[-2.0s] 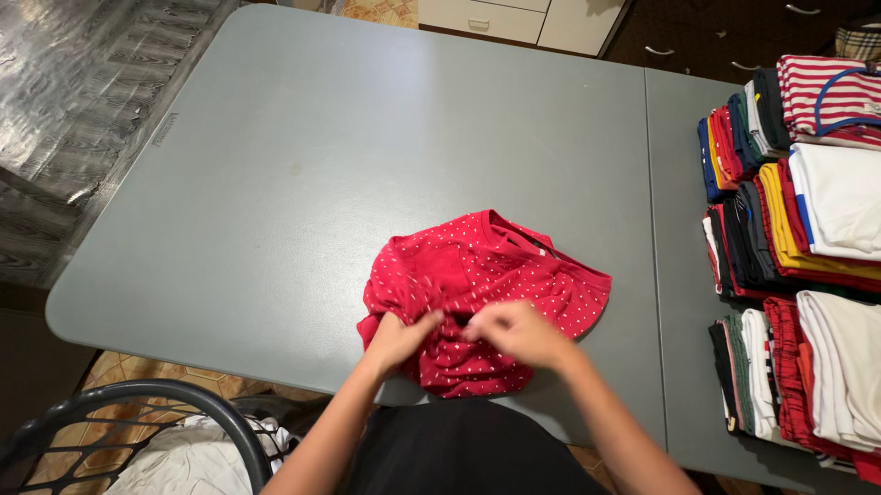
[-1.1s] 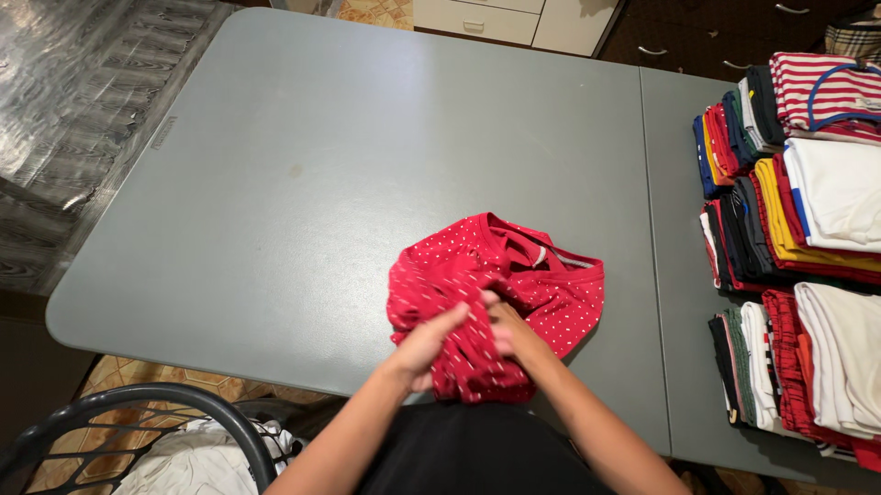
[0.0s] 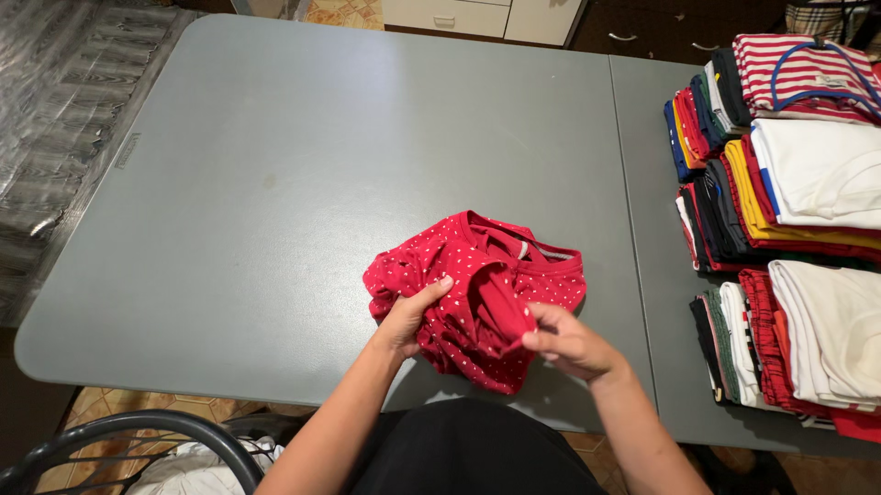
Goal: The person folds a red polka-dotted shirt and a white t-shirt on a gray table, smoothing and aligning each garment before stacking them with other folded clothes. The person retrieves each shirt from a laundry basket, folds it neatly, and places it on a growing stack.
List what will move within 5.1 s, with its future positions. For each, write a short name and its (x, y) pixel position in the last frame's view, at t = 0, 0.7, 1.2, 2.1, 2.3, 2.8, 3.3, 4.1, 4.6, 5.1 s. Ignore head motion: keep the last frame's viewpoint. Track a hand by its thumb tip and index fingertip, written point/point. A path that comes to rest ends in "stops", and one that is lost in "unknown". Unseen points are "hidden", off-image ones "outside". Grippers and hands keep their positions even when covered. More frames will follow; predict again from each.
red polka-dotted shirt: (475, 296) (478, 295) (448, 241) (410, 216) (426, 216) (442, 231) (449, 258) (454, 247) (457, 241) (464, 243)
left hand: (443, 280)/(455, 271) (487, 295)/(492, 288) (266, 302)/(284, 285) (429, 316)/(421, 291) (444, 289)/(452, 289) (238, 232)/(262, 219) (287, 295)/(306, 288) (361, 315)/(362, 297) (317, 317)/(301, 305) (307, 321)/(300, 300)
right hand: (523, 331)/(511, 321) (511, 293)/(502, 269) (530, 99)/(530, 87) (460, 261)/(459, 254) (475, 285)/(477, 254) (631, 233)/(648, 214) (601, 291)/(585, 296) (554, 322)/(567, 322) (628, 322)/(634, 315) (647, 355)/(659, 349)

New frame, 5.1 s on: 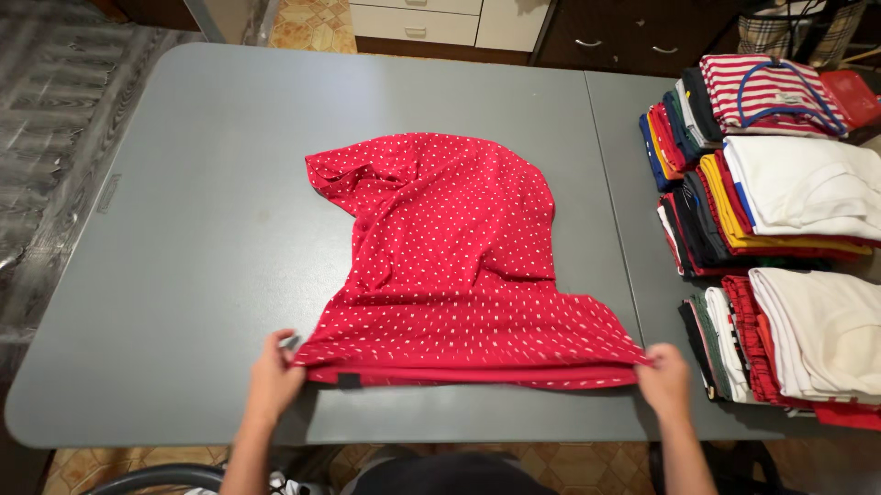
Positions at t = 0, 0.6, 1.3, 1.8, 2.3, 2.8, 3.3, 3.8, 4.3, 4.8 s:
red polka-dotted shirt: (454, 264) (449, 228) (452, 316) (340, 86) (357, 196) (377, 225) (483, 249) (471, 269) (459, 292) (429, 276)
left hand: (302, 358)/(292, 336) (341, 206)/(340, 183) (413, 267)/(419, 250) (128, 219)/(114, 169) (232, 313)/(243, 290) (307, 365)/(301, 367) (388, 290)/(388, 285) (297, 338)/(295, 310) (293, 301)/(283, 282) (342, 235)/(331, 235)
right hand: (640, 360)/(650, 353) (586, 209)/(583, 196) (492, 255)/(477, 260) (543, 127)/(536, 107) (535, 239)/(517, 225) (539, 250)/(550, 259) (539, 256)/(563, 229) (544, 325)/(567, 300) (505, 304)/(515, 282) (344, 166)/(343, 154)

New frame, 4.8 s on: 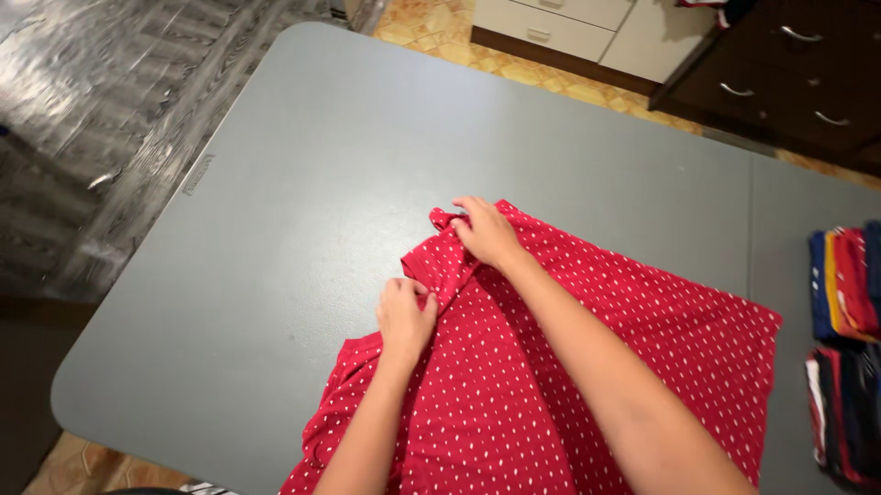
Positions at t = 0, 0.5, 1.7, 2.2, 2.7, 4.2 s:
red polka-dotted shirt: (523, 378) (538, 390) (575, 453) (577, 453) (573, 430) (555, 375)
left hand: (433, 296)/(421, 293) (464, 417)/(456, 411) (498, 402)/(500, 372) (481, 380)/(482, 352) (480, 337)/(472, 328) (556, 295)/(506, 228)
right hand: (455, 220)/(457, 204) (592, 196)/(592, 197) (712, 294)/(705, 286) (719, 323)/(705, 292) (712, 290)/(712, 280) (601, 279)/(613, 282)

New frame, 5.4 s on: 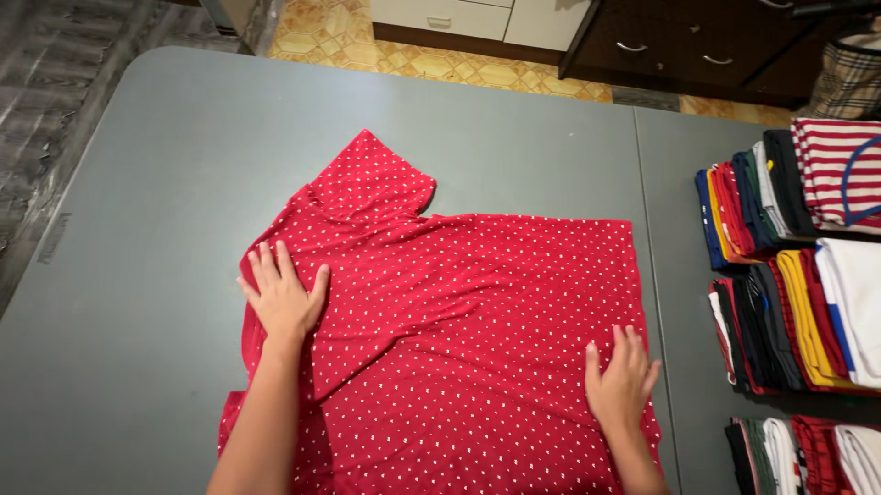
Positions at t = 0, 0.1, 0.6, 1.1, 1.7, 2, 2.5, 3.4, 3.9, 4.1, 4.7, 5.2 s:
left hand: (326, 268)/(275, 241) (313, 260)/(278, 239) (275, 307)/(245, 304) (239, 289)/(204, 282) (322, 265)/(315, 230) (412, 228)/(430, 214) (404, 217)/(406, 211) (342, 240)/(297, 211) (318, 299)/(280, 269) (279, 368)/(240, 345) (262, 360)/(240, 351) (240, 361)/(205, 344)
right hand: (593, 348)/(619, 328) (601, 320)/(626, 303) (614, 233)/(630, 230) (649, 235)/(657, 241) (632, 247)/(646, 243) (623, 239)/(621, 232) (631, 231)/(636, 227) (583, 251)/(607, 226) (605, 300)/(631, 281) (631, 382)/(657, 368) (638, 381)/(660, 375) (675, 396)/(685, 399)

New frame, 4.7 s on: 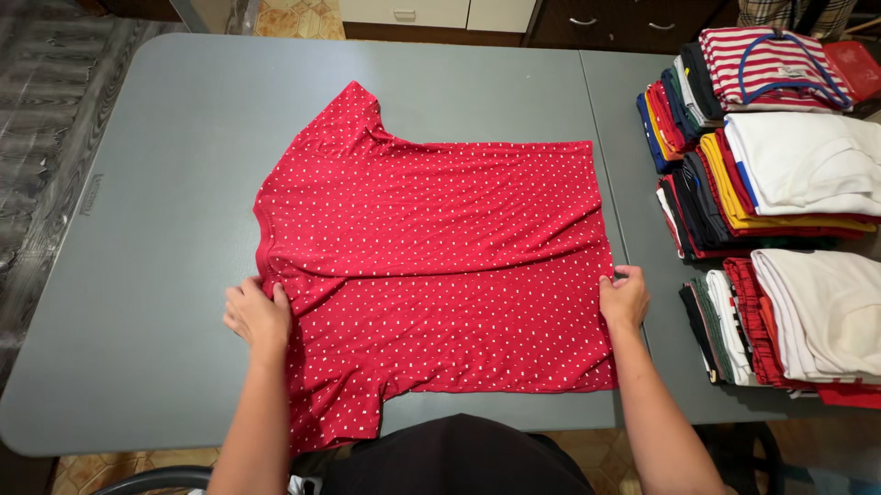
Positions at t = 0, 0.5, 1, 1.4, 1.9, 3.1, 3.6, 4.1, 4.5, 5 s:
red polka-dotted shirt: (434, 268) (433, 272) (432, 275) (426, 276) (424, 278) (424, 291) (422, 295) (424, 305) (419, 311) (419, 311)
left hand: (278, 287)/(257, 280) (260, 278)/(229, 269) (260, 302)/(231, 281) (264, 364)/(242, 372) (271, 405)/(270, 408) (270, 437)/(261, 444) (253, 445)/(247, 431) (250, 393)/(241, 397) (385, 367)/(369, 327) (394, 350)/(384, 311)
right hand: (602, 278)/(620, 271) (629, 280)/(639, 283) (625, 315)/(638, 315) (623, 338)/(622, 346) (619, 345)/(625, 334) (612, 385)/(627, 389) (632, 373)/(642, 381) (643, 383)/(655, 394) (546, 333)/(562, 307) (485, 307)/(498, 275)

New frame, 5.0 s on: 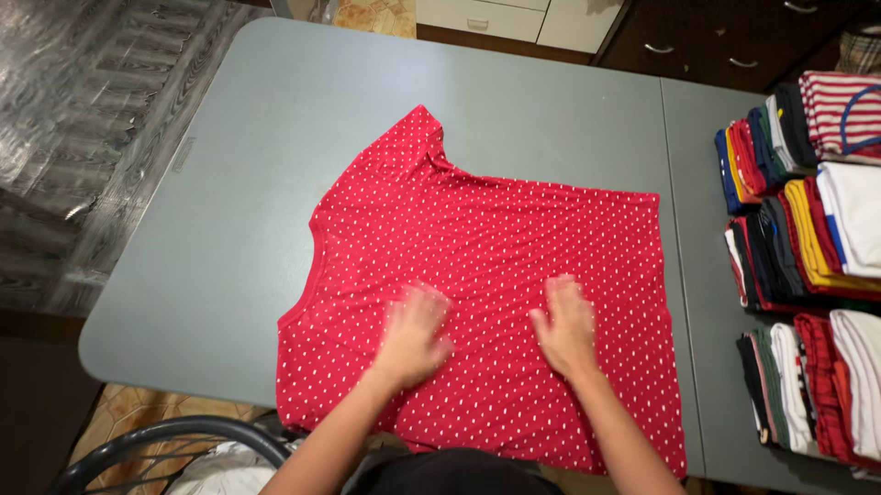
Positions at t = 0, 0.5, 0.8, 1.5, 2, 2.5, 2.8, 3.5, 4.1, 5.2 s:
red polka-dotted shirt: (475, 309) (481, 290) (491, 259) (485, 241) (484, 255) (481, 255) (483, 253) (484, 241) (487, 249) (483, 278)
left hand: (442, 342)/(437, 302) (401, 225)/(375, 191) (413, 179)/(381, 144) (455, 207)/(424, 171) (391, 290)/(356, 256) (331, 342)/(286, 309) (360, 405)/(355, 360) (299, 212)/(311, 212) (301, 278)/(290, 262) (304, 329)/(295, 317)
right hand: (537, 313)/(554, 283) (582, 244)/(603, 217) (597, 203)/(621, 179) (570, 194)/(602, 171) (579, 323)/(606, 298) (627, 407)/(644, 373) (660, 397)/(658, 367) (719, 295)/(711, 291) (668, 308)/(681, 316) (670, 360)/(686, 374)

